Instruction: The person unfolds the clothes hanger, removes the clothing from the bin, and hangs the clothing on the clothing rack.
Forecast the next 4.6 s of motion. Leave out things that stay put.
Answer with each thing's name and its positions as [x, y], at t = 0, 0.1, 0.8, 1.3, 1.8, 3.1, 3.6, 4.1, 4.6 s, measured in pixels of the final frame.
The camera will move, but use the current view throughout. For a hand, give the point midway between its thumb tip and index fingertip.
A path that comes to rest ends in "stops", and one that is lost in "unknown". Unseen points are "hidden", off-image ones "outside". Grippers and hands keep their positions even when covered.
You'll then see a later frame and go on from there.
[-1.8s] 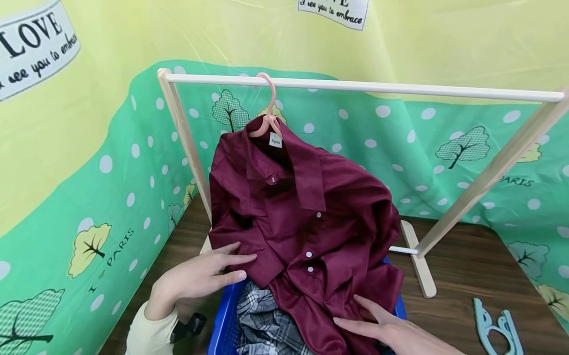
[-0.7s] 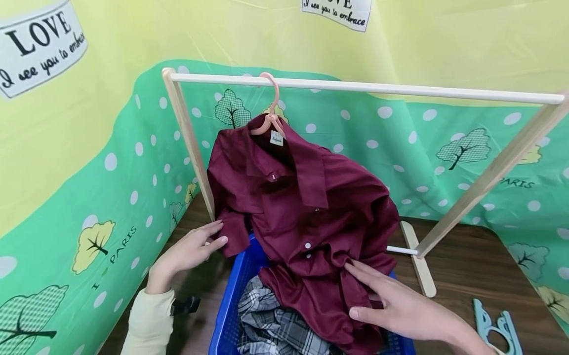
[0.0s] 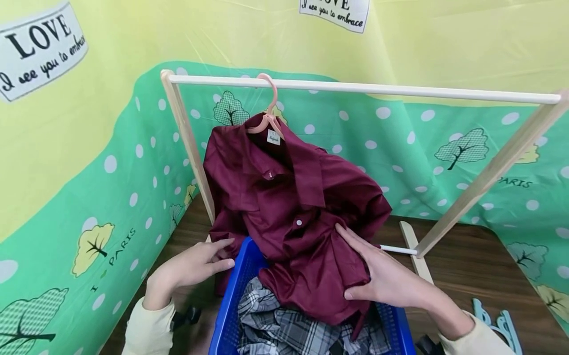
maroon button-up shirt: [295, 209] [295, 208] [295, 210] [295, 211] [293, 206] [283, 197] [283, 196] [286, 194] [286, 190]
left hand: [243, 253] [249, 258] [250, 263] stops
right hand: [346, 259] [344, 252] [364, 279] [328, 291] [337, 264] [311, 244] [287, 292] [300, 260] [310, 243]

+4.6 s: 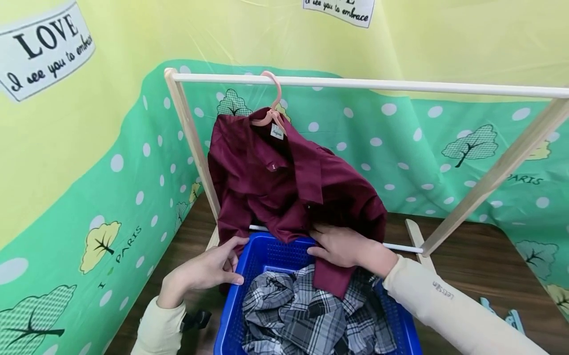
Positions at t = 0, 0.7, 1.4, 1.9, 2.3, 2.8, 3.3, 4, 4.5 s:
right hand: [314, 242] [339, 284] [346, 268] [343, 261] [324, 244] [302, 237] [299, 260] [295, 251] [306, 270]

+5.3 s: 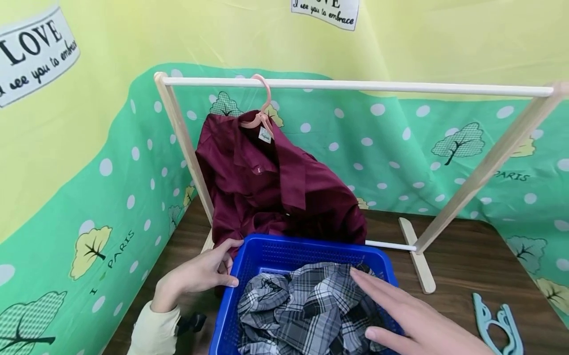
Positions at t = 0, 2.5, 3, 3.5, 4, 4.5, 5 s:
light blue folding hanger: [495, 324] hidden hidden [481, 286] [410, 287] [377, 298] [338, 316]
left hand: [250, 263] [250, 264] [250, 264] [248, 263] [248, 268] [271, 298] [296, 307]

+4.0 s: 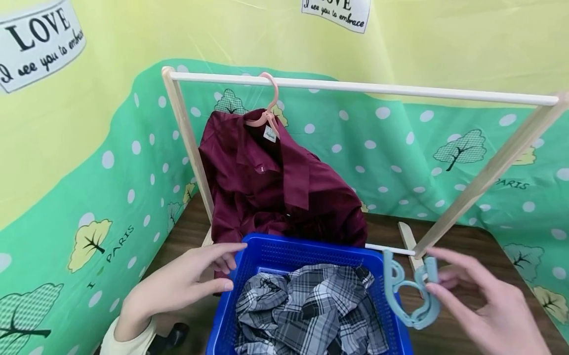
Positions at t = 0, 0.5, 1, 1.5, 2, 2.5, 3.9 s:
light blue folding hanger: [411, 291] [378, 301] [340, 320] [333, 330] [332, 312] [326, 284] [323, 267]
left hand: [248, 267] [271, 297] [296, 308] [322, 317] [302, 286] [277, 264] [275, 264]
right hand: [441, 272] [408, 289] [361, 311] [358, 318] [378, 299] [400, 281] [399, 274]

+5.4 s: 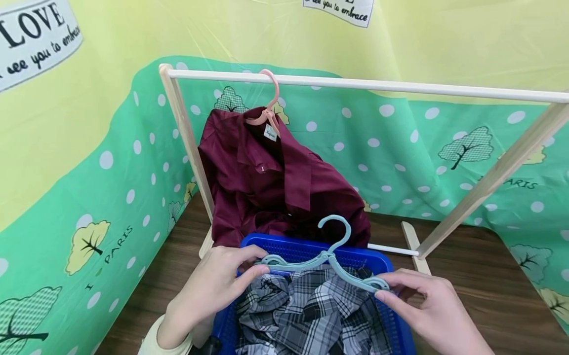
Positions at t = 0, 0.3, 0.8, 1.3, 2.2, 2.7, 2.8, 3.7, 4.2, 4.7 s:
light blue folding hanger: [327, 255] [326, 268] [325, 269] [320, 284] [321, 289] [339, 261] [346, 255] [370, 239] [354, 240] [361, 252]
left hand: [278, 268] [282, 272] [282, 270] [286, 271] [295, 294] [250, 252] [244, 247] [256, 266] [270, 270] [274, 272]
right hand: [385, 290] [390, 291] [390, 291] [389, 296] [395, 288] [421, 273] [427, 269] [449, 257] [428, 261] [406, 269]

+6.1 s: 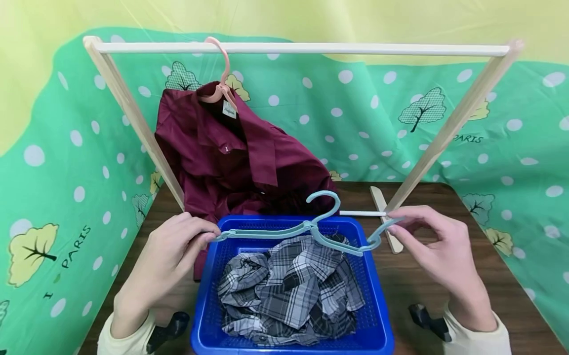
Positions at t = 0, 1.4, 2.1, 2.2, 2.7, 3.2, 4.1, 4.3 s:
light blue folding hanger: [310, 226] [335, 224] [479, 183] [464, 188] [426, 200] [413, 207] [407, 208] [407, 208]
left hand: [222, 236] [245, 251] [248, 241] [254, 259] [256, 276] [258, 288] [252, 300] [250, 299]
right hand: [400, 220] [374, 253] [458, 211] [457, 207] [434, 217] [427, 221] stops

